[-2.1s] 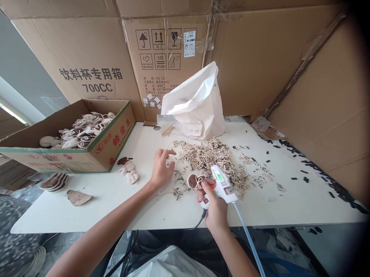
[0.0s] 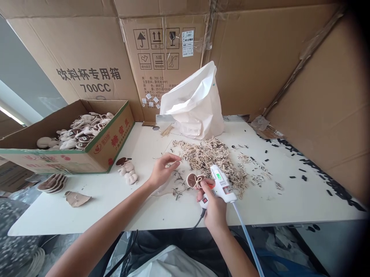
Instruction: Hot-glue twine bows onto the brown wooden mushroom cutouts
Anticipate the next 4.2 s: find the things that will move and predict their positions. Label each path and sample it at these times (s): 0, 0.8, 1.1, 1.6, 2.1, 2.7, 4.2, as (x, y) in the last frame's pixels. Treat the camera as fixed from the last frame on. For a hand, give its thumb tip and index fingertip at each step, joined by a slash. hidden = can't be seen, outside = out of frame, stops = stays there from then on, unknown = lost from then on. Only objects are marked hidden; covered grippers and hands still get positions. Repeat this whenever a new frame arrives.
left hand: (181, 161)/(180, 160) (180, 160)/(177, 159) (185, 170)/(184, 167) (189, 181)/(192, 179) (191, 183)/(189, 180) (191, 181)/(190, 172) (191, 181)/(189, 179)

